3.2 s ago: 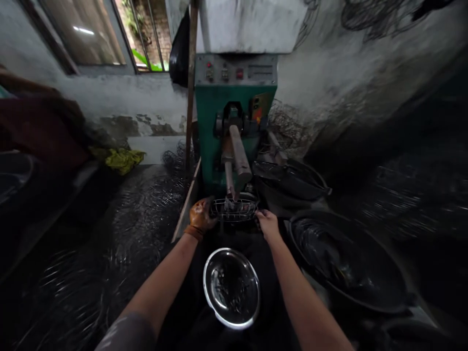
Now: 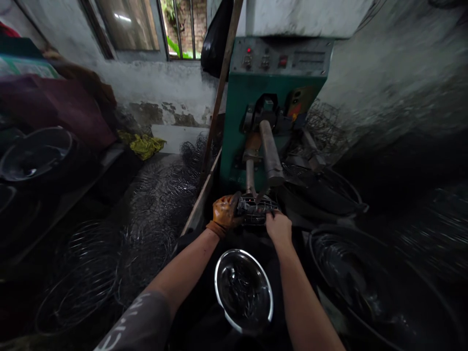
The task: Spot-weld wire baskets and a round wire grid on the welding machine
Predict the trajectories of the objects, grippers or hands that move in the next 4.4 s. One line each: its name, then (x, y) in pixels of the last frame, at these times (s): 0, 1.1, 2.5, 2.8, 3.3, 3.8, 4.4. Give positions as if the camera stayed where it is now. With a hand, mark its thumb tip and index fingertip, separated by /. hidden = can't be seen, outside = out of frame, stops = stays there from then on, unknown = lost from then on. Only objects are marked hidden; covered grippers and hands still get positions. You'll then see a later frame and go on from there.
right hand: (269, 211)/(267, 212) (262, 210)/(263, 210) (265, 211)/(265, 212) (265, 211)/(264, 211) (272, 211)/(271, 213) (255, 211)/(256, 212) (266, 210)/(266, 211)

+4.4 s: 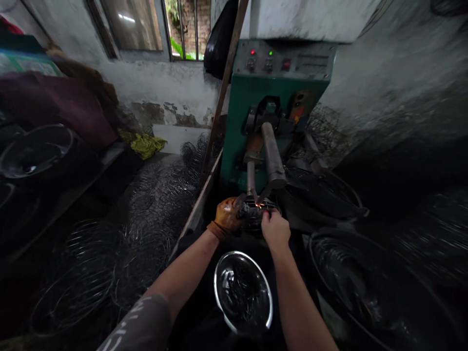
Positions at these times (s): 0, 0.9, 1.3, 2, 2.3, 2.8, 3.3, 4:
left hand: (247, 217)/(245, 195) (235, 219)/(231, 200) (243, 219)/(241, 196) (252, 217)/(249, 195) (255, 216)/(251, 196) (217, 228)/(211, 208) (235, 224)/(232, 197) (245, 220)/(245, 200)
right hand: (267, 213)/(267, 213) (262, 215)/(265, 217) (264, 212)/(266, 213) (273, 213)/(273, 214) (274, 213)/(273, 215) (277, 213)/(279, 216) (278, 213)/(278, 218) (280, 216)/(279, 222)

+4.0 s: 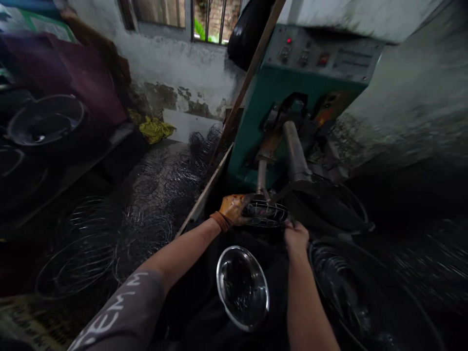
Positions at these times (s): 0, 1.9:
left hand: (252, 218)/(254, 198) (235, 223)/(231, 190)

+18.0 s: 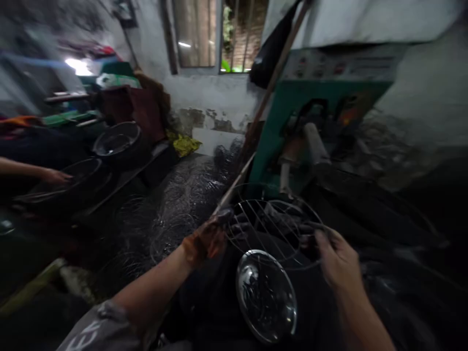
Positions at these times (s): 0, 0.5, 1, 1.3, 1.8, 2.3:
right hand: (317, 231)/(314, 231) (305, 223)/(301, 226) (305, 217)/(303, 217) (298, 212)/(297, 216) (297, 211)/(297, 216) (288, 208)/(291, 214)

